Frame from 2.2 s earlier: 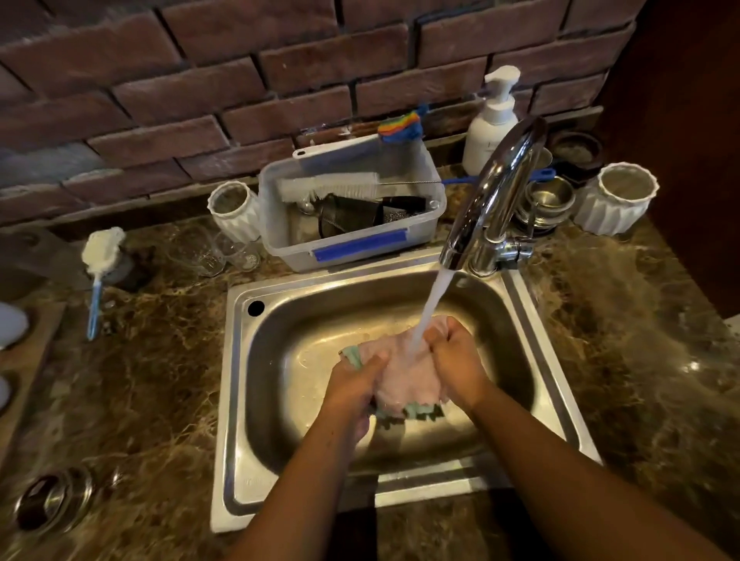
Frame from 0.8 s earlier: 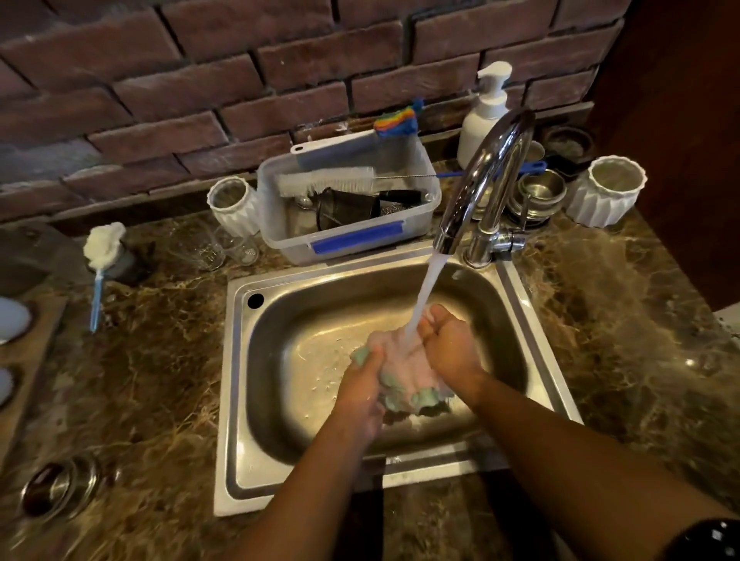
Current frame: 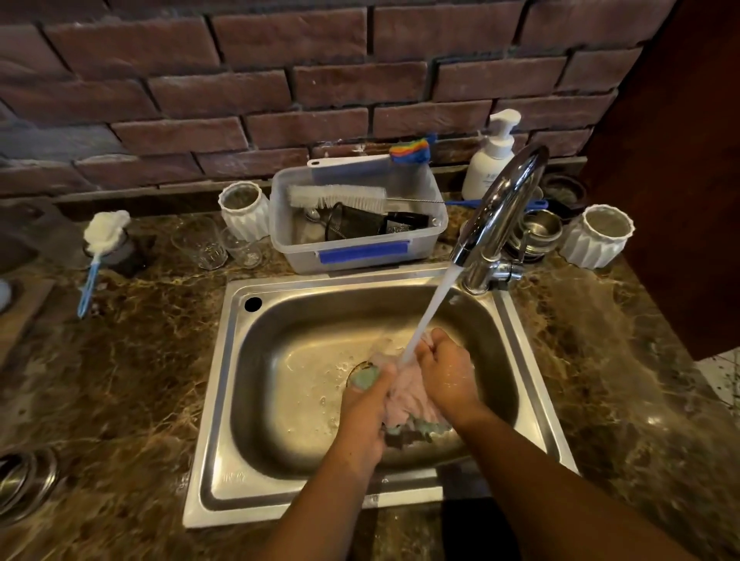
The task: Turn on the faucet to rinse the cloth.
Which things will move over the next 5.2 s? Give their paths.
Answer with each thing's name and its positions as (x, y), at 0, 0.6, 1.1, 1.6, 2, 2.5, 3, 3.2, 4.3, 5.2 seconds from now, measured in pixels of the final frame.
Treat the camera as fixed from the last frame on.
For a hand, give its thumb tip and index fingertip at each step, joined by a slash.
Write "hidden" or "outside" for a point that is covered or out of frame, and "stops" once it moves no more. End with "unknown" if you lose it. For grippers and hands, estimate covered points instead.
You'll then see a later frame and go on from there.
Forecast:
pink and green cloth: (406, 399) (404, 379) (408, 376) (391, 360) (396, 381) (405, 344) (402, 375) (400, 388) (403, 386) (385, 383)
left hand: (393, 365)/(398, 375) (366, 343)/(412, 352) (399, 363)/(412, 356) (378, 344)/(391, 344) (384, 353)/(399, 355) (385, 334)/(386, 346) (401, 362)/(409, 354) (391, 341)/(406, 344) (394, 353)/(416, 350) (374, 355)/(393, 361)
right hand: (422, 342)/(419, 354) (387, 329)/(383, 334) (429, 316)/(426, 321) (414, 332)/(408, 338) (403, 329)/(397, 344) (440, 310)/(427, 315) (370, 349)/(369, 357) (400, 342)/(398, 339) (403, 331)/(402, 344) (394, 342)/(390, 354)

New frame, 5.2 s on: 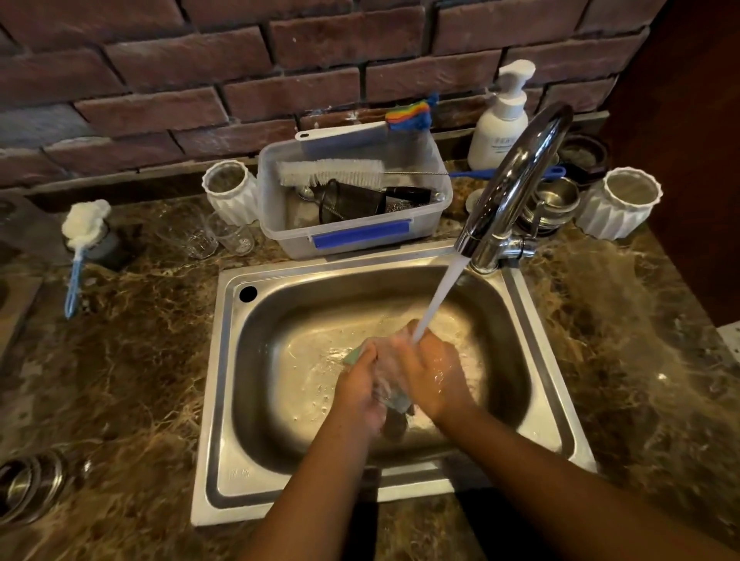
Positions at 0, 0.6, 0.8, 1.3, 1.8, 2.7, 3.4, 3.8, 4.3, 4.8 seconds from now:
pink and green cloth: (388, 376) (403, 373) (413, 367) (416, 362) (387, 359) (407, 372) (370, 352) (404, 373) (403, 367) (396, 349)
left hand: (377, 345)/(397, 350) (385, 354)/(395, 353) (394, 344)/(417, 344) (395, 344)/(409, 339) (381, 330)/(410, 332) (383, 335)/(410, 345) (394, 342)/(415, 342) (377, 339)/(395, 344) (385, 331)/(405, 336) (391, 329)/(420, 335)
right hand: (396, 334)/(392, 346) (425, 327)/(410, 327) (412, 322)/(400, 335) (429, 301)/(426, 317) (375, 328)/(383, 339) (422, 315)/(419, 331) (394, 349)/(389, 354) (427, 312)/(421, 321) (404, 312)/(401, 329) (393, 331)/(394, 336)

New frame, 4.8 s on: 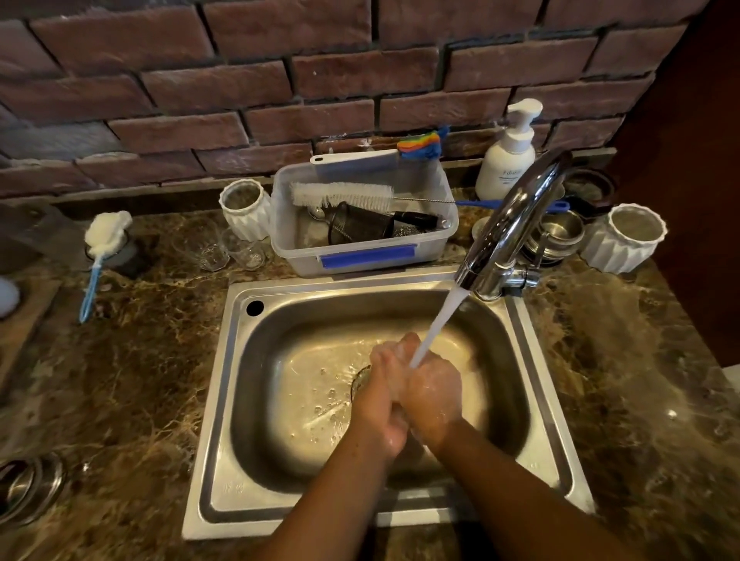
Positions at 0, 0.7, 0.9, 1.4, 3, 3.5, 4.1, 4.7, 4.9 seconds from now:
pink and green cloth: (395, 372) (419, 392) (403, 382) (386, 367) (403, 363) (404, 395) (406, 390) (394, 363) (375, 369)
left hand: (392, 352)/(420, 359) (392, 358)/(422, 360) (370, 345)/(394, 355) (383, 344)/(408, 353) (388, 348)/(398, 347) (405, 357)/(428, 353) (399, 354)/(426, 355) (386, 343)/(402, 346) (409, 344)/(423, 340)
right hand: (394, 354)/(395, 359) (434, 334)/(430, 345) (422, 336)/(421, 350) (388, 330)/(380, 361) (425, 336)/(424, 341) (410, 342)/(403, 356) (414, 328)/(405, 348) (408, 324)/(403, 333) (400, 327)/(392, 347)

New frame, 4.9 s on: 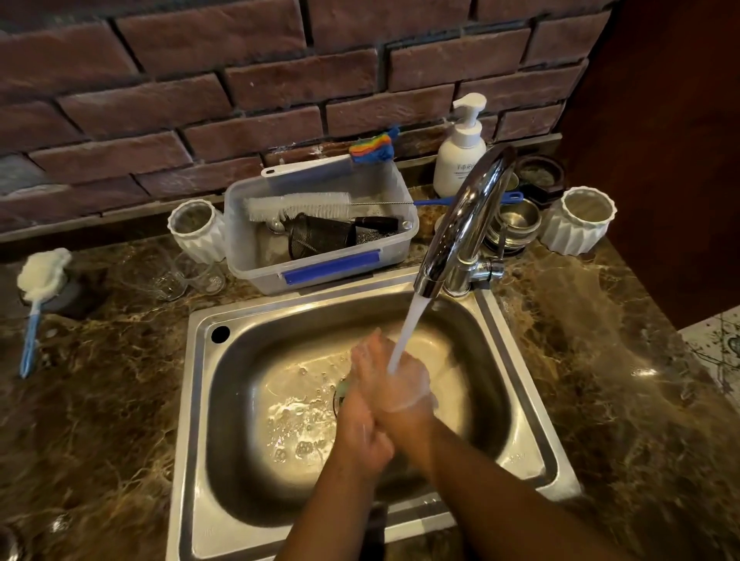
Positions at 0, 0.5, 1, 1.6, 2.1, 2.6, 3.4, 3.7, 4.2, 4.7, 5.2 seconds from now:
pink and green cloth: (350, 384) (352, 399) (372, 410) (368, 405) (384, 400) (379, 398) (391, 372) (384, 380) (376, 382) (388, 385) (381, 380)
left hand: (382, 353)/(396, 347) (381, 380)/(401, 384) (350, 386)/(382, 389) (349, 377)/(383, 378) (355, 375)/(383, 382) (343, 373)/(369, 378) (359, 356)/(377, 364) (365, 365)/(376, 364) (359, 375)/(362, 370) (360, 356)/(394, 351) (370, 375)/(374, 364)
right hand: (371, 338)/(366, 358) (365, 383)/(368, 388) (375, 376)/(377, 386) (363, 376)/(363, 390) (405, 344)/(404, 352) (403, 347)/(394, 357) (415, 328)/(408, 346) (410, 324)/(402, 340) (396, 337)/(388, 350) (397, 330)/(384, 346) (409, 325)/(404, 339)

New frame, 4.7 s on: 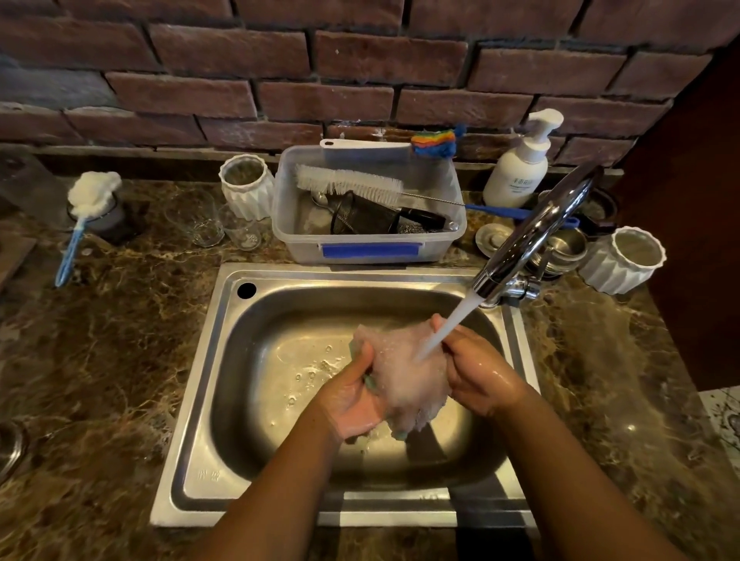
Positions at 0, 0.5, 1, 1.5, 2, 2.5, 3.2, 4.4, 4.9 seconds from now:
pink and green cloth: (408, 376) (400, 369) (404, 381) (408, 375) (395, 369) (403, 375) (394, 381) hidden hidden
left hand: (390, 341)/(416, 345) (392, 362)/(396, 352) (403, 373)/(405, 350) (396, 364)/(408, 373) (383, 339)/(386, 335) (393, 335)/(409, 340) (394, 340)/(403, 352) (411, 347)/(428, 363) unknown
right hand: (428, 325)/(413, 338) (438, 323)/(430, 336) (404, 351)/(383, 377) (421, 336)/(423, 326) (427, 339)/(424, 340) (412, 333)/(419, 338) (411, 347)/(411, 356) (401, 345)/(399, 355) unknown

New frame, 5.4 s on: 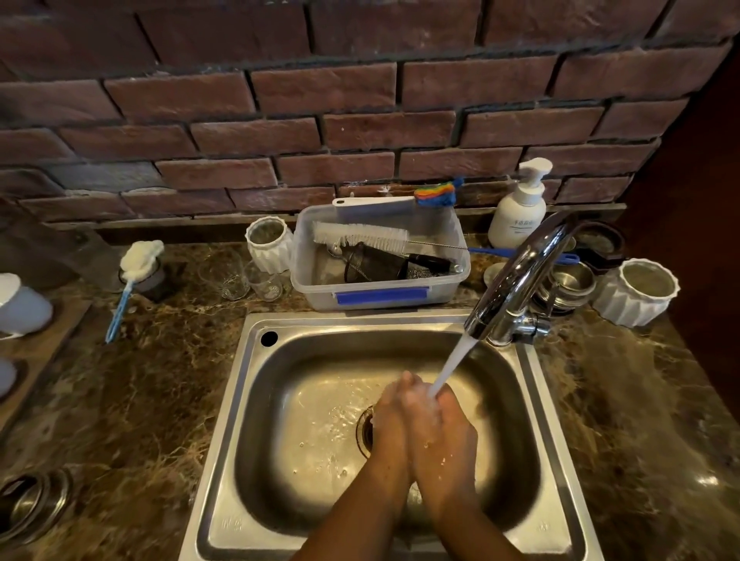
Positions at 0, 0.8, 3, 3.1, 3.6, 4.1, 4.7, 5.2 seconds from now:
pink and green cloth: hidden (433, 446) (422, 447) (414, 435) (434, 439) (432, 447) (419, 438) (426, 441)
left hand: (414, 390)/(434, 398) (425, 395)/(443, 406) (423, 394)/(442, 409) (400, 385)/(421, 403) (433, 391)/(445, 402) (426, 395)/(444, 407) (405, 381)/(415, 397) (425, 393)/(437, 405)
right hand: (414, 388)/(412, 402) (439, 389)/(435, 403) (429, 393)/(427, 402) (450, 387)/(440, 401) (458, 386)/(446, 399) (443, 397)/(434, 413) (425, 391)/(429, 407) (439, 392)/(436, 399)

